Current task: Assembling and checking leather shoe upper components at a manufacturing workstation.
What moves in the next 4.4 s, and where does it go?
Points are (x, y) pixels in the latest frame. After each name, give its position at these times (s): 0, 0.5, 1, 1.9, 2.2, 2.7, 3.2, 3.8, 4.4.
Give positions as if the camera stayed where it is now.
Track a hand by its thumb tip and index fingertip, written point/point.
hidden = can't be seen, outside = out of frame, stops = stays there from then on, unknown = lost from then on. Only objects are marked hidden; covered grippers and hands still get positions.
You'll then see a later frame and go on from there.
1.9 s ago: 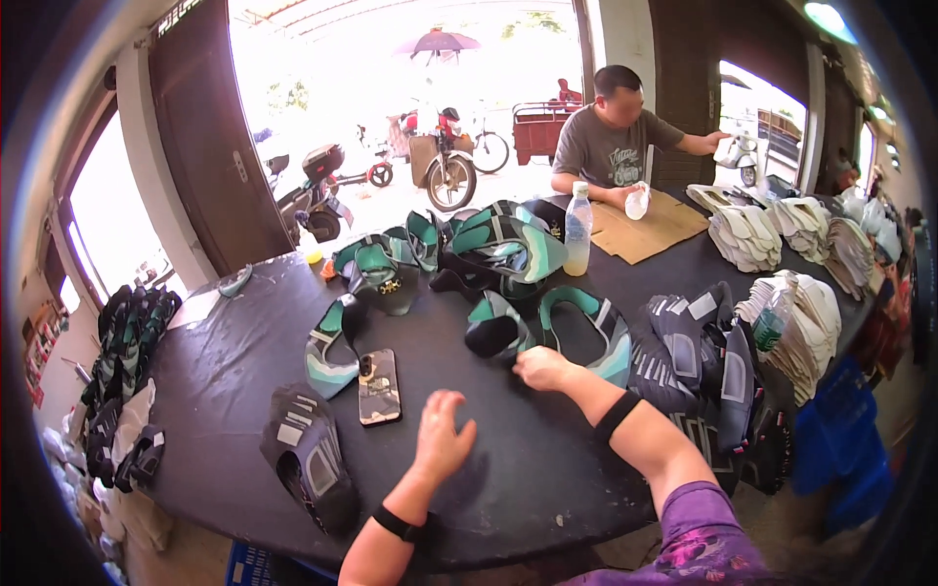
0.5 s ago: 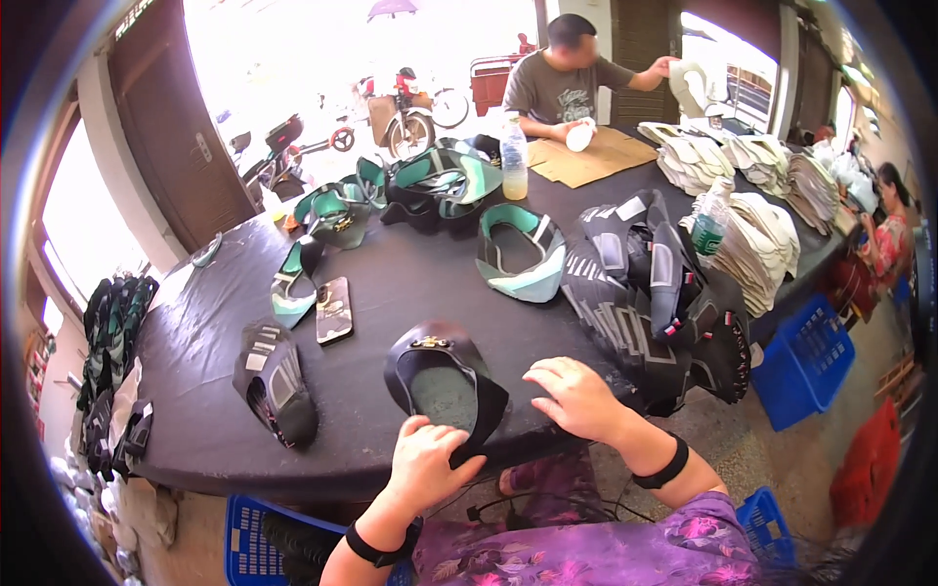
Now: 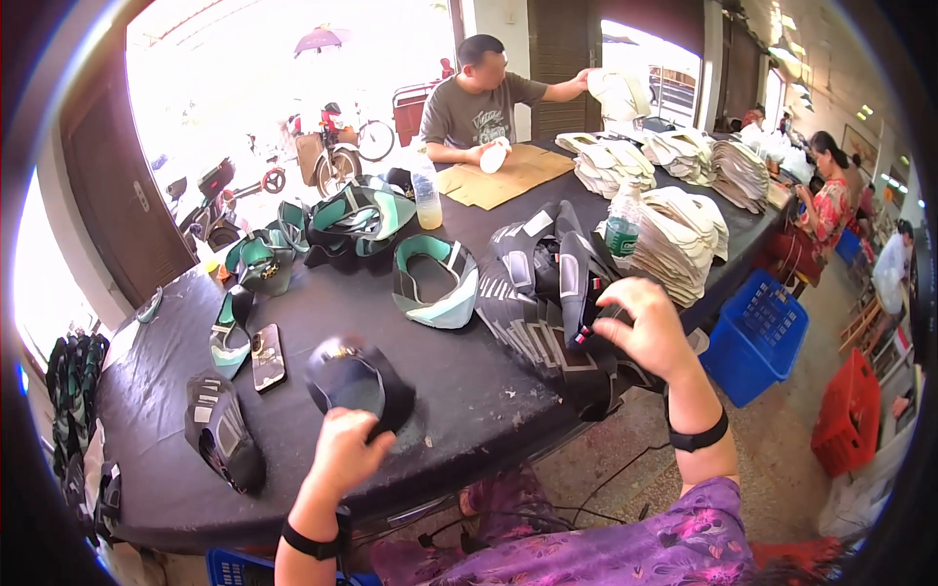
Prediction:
black leather shoe upper with gold buckle: (359, 387) (352, 403) (348, 405) (289, 419) (366, 400) (397, 388) (385, 396) stops
black shoe lining with grey patches and striped heel tab: (576, 278) (575, 286) (570, 240) (368, 400) (368, 400) (368, 400) (368, 400) (366, 413) (363, 419)
left hand: (392, 441)/(373, 434) (398, 456)/(368, 434) (394, 461)/(374, 444) (326, 483)/(310, 462) (393, 527)/(398, 520) (397, 510)/(403, 476) (406, 490)/(404, 458) (389, 494)/(368, 438) (411, 492)/(404, 452)
right hand: (598, 327)/(606, 303) (574, 352)/(585, 340) (578, 154)/(572, 155) (397, 438)/(386, 405) (423, 340)/(389, 354) (414, 328)/(407, 320) (390, 412)/(385, 402) (424, 476)/(416, 462) (416, 483)/(384, 428)

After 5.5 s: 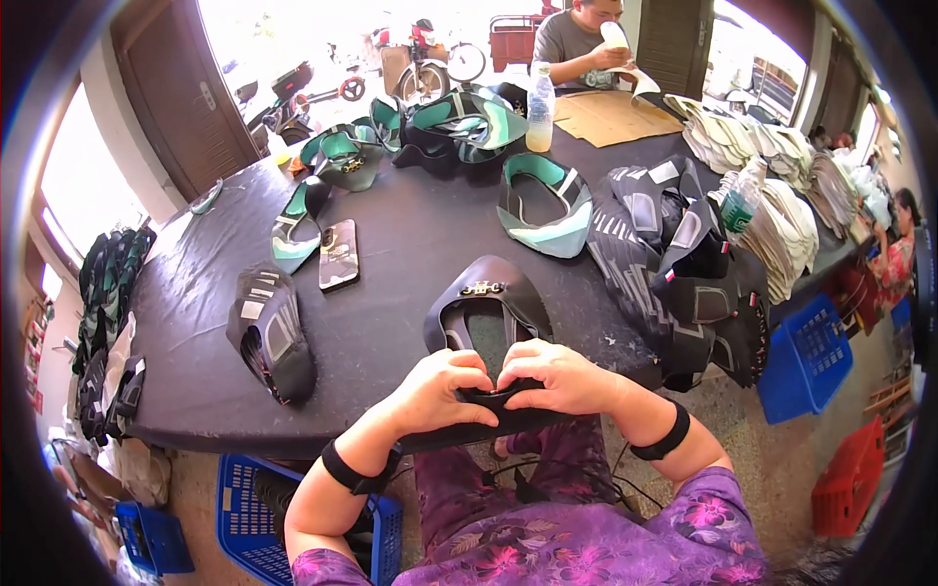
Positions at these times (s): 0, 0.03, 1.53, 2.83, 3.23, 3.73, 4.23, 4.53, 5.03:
black leather shoe upper with gold buckle: (487, 328) (487, 327) (488, 323) (487, 329) (482, 336) (477, 353) (475, 380) (477, 383) (487, 375)
black shoe lining with grey patches and striped heel tab: (485, 343) (485, 342) (485, 339) (487, 350) (475, 356) (463, 366) (453, 385) (455, 386) (467, 386)
left hand: (495, 423)/(486, 392) (494, 423)/(486, 392) (500, 412)/(491, 380) (506, 410)/(491, 398) (509, 439)/(497, 412) (486, 431)/(472, 418) (445, 445)/(434, 446) (436, 446)/(426, 451) (450, 463)/(433, 468)
right hand: (512, 408)/(502, 388) (512, 408)/(502, 388) (513, 396)/(507, 374) (512, 402)/(509, 383) (512, 419)/(497, 384) (544, 404)/(528, 394) (504, 395)/(473, 390) (512, 407)/(484, 398) (513, 417)/(501, 393)

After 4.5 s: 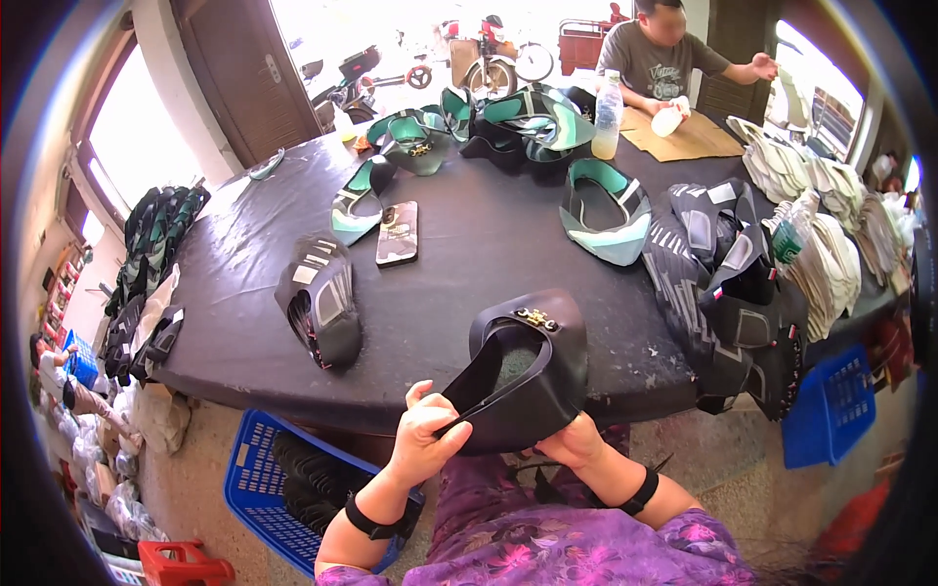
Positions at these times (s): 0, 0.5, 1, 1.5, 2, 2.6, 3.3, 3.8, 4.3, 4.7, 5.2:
black leather shoe upper with gold buckle: (520, 374) (531, 367) (521, 365) (516, 355) (520, 349) (523, 351) (555, 350) (555, 349) (552, 334) (558, 336) (571, 334)
black shoe lining with grey patches and striped heel tab: (503, 369) (512, 372) (508, 388) (515, 376) (526, 367) (528, 354) (569, 368) (568, 369) (567, 351) (571, 347) (582, 348)
left hand: (469, 429)/(458, 433) (480, 448)/(463, 450) (503, 482)/(488, 477) (486, 448)/(496, 428) (514, 413)/(518, 402) (568, 406)/(576, 402) (550, 410)/(561, 399) (573, 421)/(580, 410) (585, 428)/(590, 423) (599, 407)/(599, 406) (585, 425)/(593, 417)
right hand: (549, 402)/(524, 389) (549, 412)/(541, 387) (571, 378)/(559, 364) (564, 336)/(580, 302) (560, 458)/(570, 435) (580, 465)/(596, 442) (603, 432)/(614, 421) (609, 446)/(613, 429) (607, 451)/(612, 427) (608, 442)/(621, 423) (607, 434)/(613, 422)

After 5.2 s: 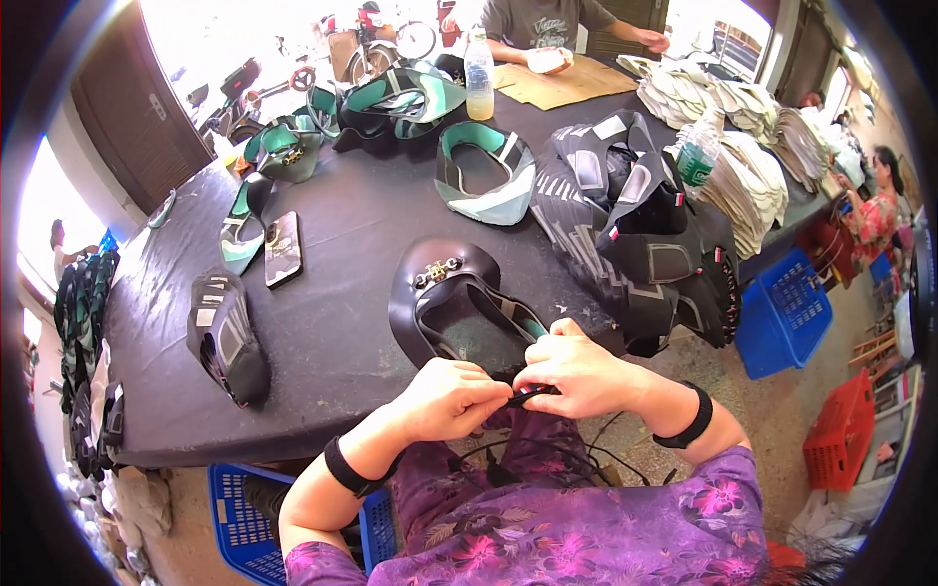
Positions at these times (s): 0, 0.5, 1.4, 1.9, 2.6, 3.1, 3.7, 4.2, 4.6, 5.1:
black leather shoe upper with gold buckle: (462, 314) (474, 336) (457, 331) (447, 350) (437, 347) (461, 358) (451, 355) (439, 351) (451, 373) (467, 386)
black shoe lining with grey patches and striped heel tab: (478, 325) (497, 344) (489, 345) (469, 360) (465, 401) (470, 414) (462, 409) (450, 397) (458, 418) (478, 438)
left hand: (502, 406)/(508, 395) (467, 393)/(463, 370) (465, 383)/(471, 347) (402, 372)/(446, 362) (406, 387)/(399, 350) (412, 396)/(397, 328) (400, 377)/(389, 317) (388, 369)/(366, 314) (395, 392)/(376, 340) (397, 419)/(412, 384)
right hand: (529, 409)/(534, 395) (557, 404)/(578, 390) (498, 403)/(497, 379) (478, 436)/(461, 402) (480, 416)/(470, 371) (506, 232)/(473, 266) (524, 253)/(478, 245) (532, 310)/(481, 300) (511, 353)/(491, 312) (533, 371)/(519, 313)

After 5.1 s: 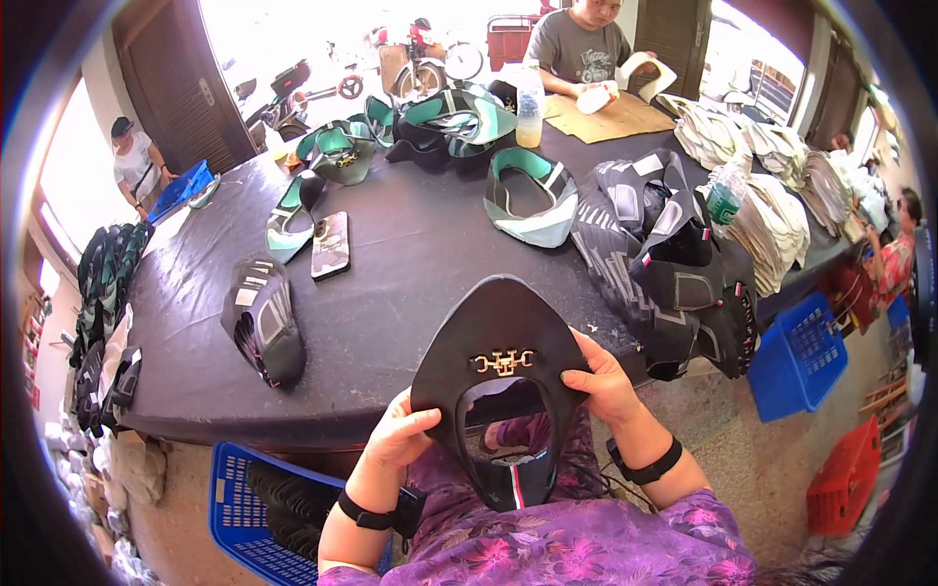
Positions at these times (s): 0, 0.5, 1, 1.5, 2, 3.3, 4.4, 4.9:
black leather shoe upper with gold buckle: (501, 387) (503, 405) (492, 386) (488, 381) (485, 386) (464, 374) (457, 346) (453, 349)
black shoe lining with grey patches and striped heel tab: (506, 437) (508, 446) (497, 435) (497, 431) (493, 438) (474, 424) (457, 338) (453, 340)
left hand: (433, 410)/(449, 381) (441, 398)/(458, 378) (432, 383)/(444, 363) (389, 370)/(448, 355) (394, 341)/(463, 361) (386, 372)/(437, 365) (438, 413)/(450, 367) (431, 411)/(451, 379)
right hand: (564, 379)/(555, 325) (552, 397)/(534, 361) (546, 358)/(531, 310) (540, 355)/(510, 354) (544, 358)/(510, 357) (503, 342)/(489, 343) (507, 423)/(487, 372) (508, 406)/(486, 369)

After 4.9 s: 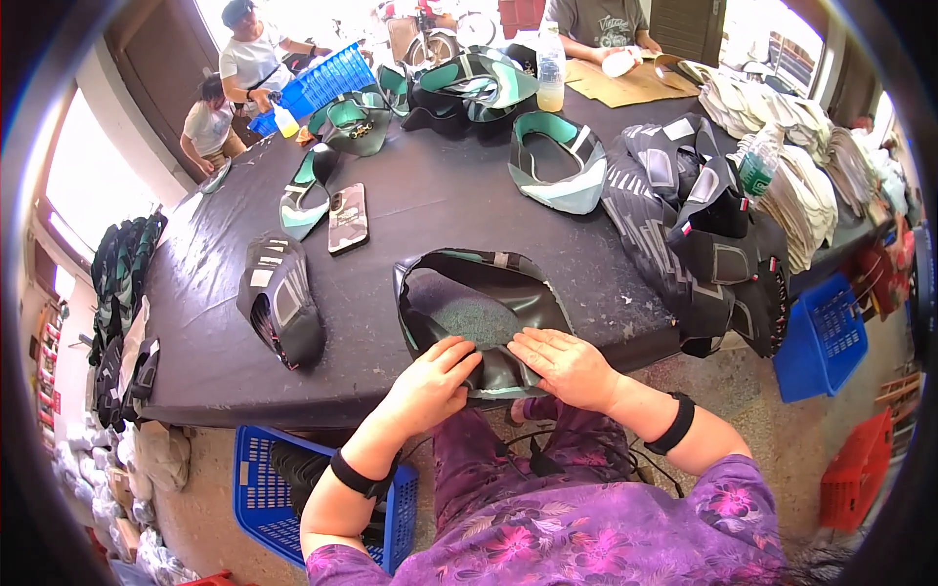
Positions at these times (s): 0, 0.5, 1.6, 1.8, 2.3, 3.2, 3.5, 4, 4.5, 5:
black leather shoe upper with gold buckle: (481, 322) (480, 322) (482, 322) (483, 316) (485, 328) (498, 309) (494, 317) (490, 312) (491, 299) (489, 296)
black shoe lining with grey patches and striped heel tab: (481, 314) (480, 313) (481, 315) (483, 308) (485, 320) (498, 301) (494, 310) (489, 304) (489, 291) (488, 289)
left hand: (458, 389)/(479, 355) (453, 372)/(463, 353) (458, 394)/(477, 351) (468, 385)/(483, 345) (454, 387)/(481, 365) (417, 339)/(427, 320) (409, 343)/(418, 313) (445, 364)/(464, 336) (490, 376)/(505, 334) (494, 370)/(511, 352)
right hand: (538, 383)/(516, 344) (534, 378)/(517, 347) (549, 387)/(522, 344) (544, 392)/(524, 340) (551, 391)/(526, 345) (531, 383)/(508, 329) (519, 378)/(493, 332) (529, 379)/(503, 335) (536, 370)/(520, 338) (545, 378)/(530, 368)

